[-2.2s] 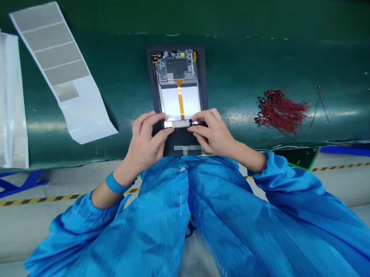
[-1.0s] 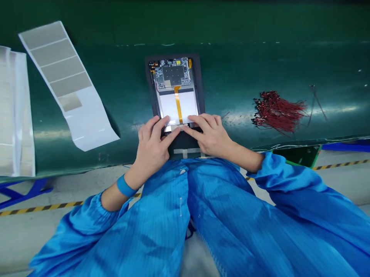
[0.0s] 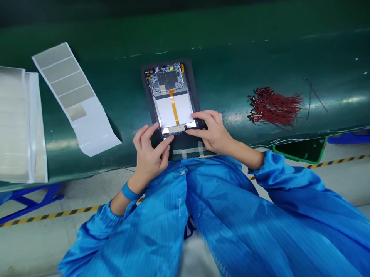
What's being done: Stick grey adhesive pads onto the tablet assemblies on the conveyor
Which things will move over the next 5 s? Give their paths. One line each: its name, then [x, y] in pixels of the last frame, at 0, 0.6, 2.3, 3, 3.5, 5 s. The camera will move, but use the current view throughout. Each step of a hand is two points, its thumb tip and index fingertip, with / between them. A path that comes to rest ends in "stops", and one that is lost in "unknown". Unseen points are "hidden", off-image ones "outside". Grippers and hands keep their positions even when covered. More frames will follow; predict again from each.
open tablet assembly on black foam tray: [171, 99] [171, 99] outside stops
white backing sheet of grey adhesive pads: [74, 100] [74, 100] [72, 109] [43, 115] [46, 119] [46, 119]
left hand: [164, 147]/[172, 137] [168, 146]/[165, 132] [85, 146]/[69, 132] [92, 144]/[62, 130] [150, 76]/[140, 99] [25, 11]/[56, 38]
right hand: [201, 132]/[187, 131] [204, 128]/[188, 119] [194, 73]/[184, 56] [174, 119]/[163, 114] [175, 93]/[163, 84] [116, 199]/[123, 202]

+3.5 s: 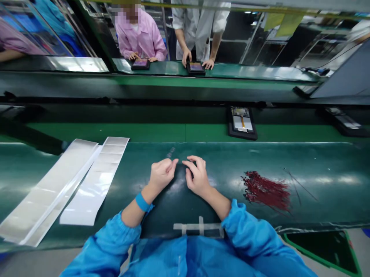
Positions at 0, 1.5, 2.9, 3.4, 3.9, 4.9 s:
left hand: [175, 162]/[165, 175] [128, 130]/[134, 140] [172, 172]/[169, 171] [90, 149]/[97, 162] [80, 155]/[94, 166] [45, 253]/[87, 223]
right hand: [188, 170]/[182, 164] outside [131, 171]/[126, 171] [143, 209]/[149, 211] [121, 243]/[128, 235] [120, 239]/[126, 232]

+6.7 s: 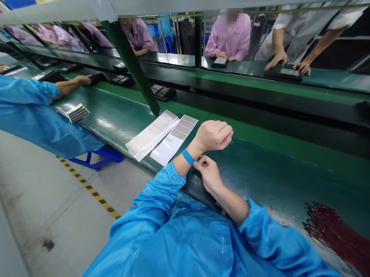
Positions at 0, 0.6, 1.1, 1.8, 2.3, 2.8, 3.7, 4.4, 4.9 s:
open tablet assembly on black foam tray: [161, 91] [161, 91] [161, 91] [161, 91] [161, 91] [161, 91] [161, 91] [190, 100] [204, 105]
left hand: [230, 131]/[226, 135] [229, 128]/[224, 132] [229, 128]/[225, 132] [232, 126]/[223, 135] [194, 101]/[202, 118] [215, 115]/[212, 130] [188, 130]/[185, 128] unknown
right hand: [191, 160]/[201, 168] [193, 161]/[200, 166] [193, 161]/[200, 166] [190, 166]/[197, 168] [187, 172]/[191, 170] [196, 166]/[190, 173] [204, 176]/[202, 173] [224, 164]/[218, 161] [231, 157]/[227, 156]

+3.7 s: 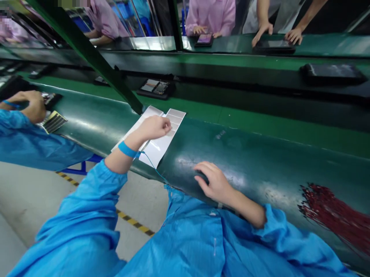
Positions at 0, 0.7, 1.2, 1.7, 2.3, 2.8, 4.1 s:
open tablet assembly on black foam tray: [156, 88] [175, 93] [189, 96] [229, 163] [222, 155] stops
right hand: [196, 176]/[192, 172] [215, 159]/[209, 157] [221, 152]/[217, 152] [255, 178]/[260, 165] [299, 197]/[290, 194] [309, 200]/[300, 198] [267, 177]/[265, 171]

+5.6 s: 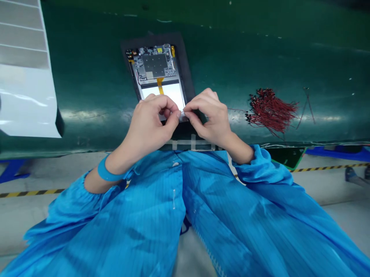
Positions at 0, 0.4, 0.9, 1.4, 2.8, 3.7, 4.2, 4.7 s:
white backing sheet of grey adhesive pads: [25, 69] [25, 69] [25, 69] [25, 69] [27, 78] [99, 133] [93, 132] [59, 105]
grey adhesive pad: hidden hidden hidden hidden outside [54, 125] [41, 118] [20, 120]
left hand: [176, 114]/[175, 117] [155, 125]/[159, 121] [165, 136]/[169, 132] [165, 136]/[171, 131] [28, 122]/[29, 118] [28, 128]/[47, 119] [4, 110]/[49, 119] [10, 98]/[15, 94]
right hand: [187, 111]/[184, 114] [183, 120]/[183, 126] [182, 123]/[183, 129] [182, 123]/[182, 129] [97, 116]/[94, 108] [49, 114]/[58, 114] [56, 111]/[60, 114] [18, 97]/[45, 109]

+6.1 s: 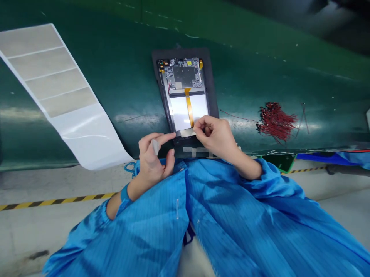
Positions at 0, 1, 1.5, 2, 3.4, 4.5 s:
open tablet assembly on black foam tray: [185, 96] [185, 96] [185, 96] [185, 96] [215, 44] outside
narrow grey adhesive strip: [155, 146] [172, 140] [167, 128] [160, 133] outside hidden
left hand: [175, 153]/[175, 136] [176, 149]/[177, 135] [181, 149]/[180, 127] [176, 150]/[173, 126] [117, 130]/[36, 54] outside
right hand: [196, 130]/[196, 133] [196, 130]/[194, 134] [201, 134]/[192, 130] [202, 135]/[193, 128] [188, 98]/[178, 77] [200, 80]/[197, 87]

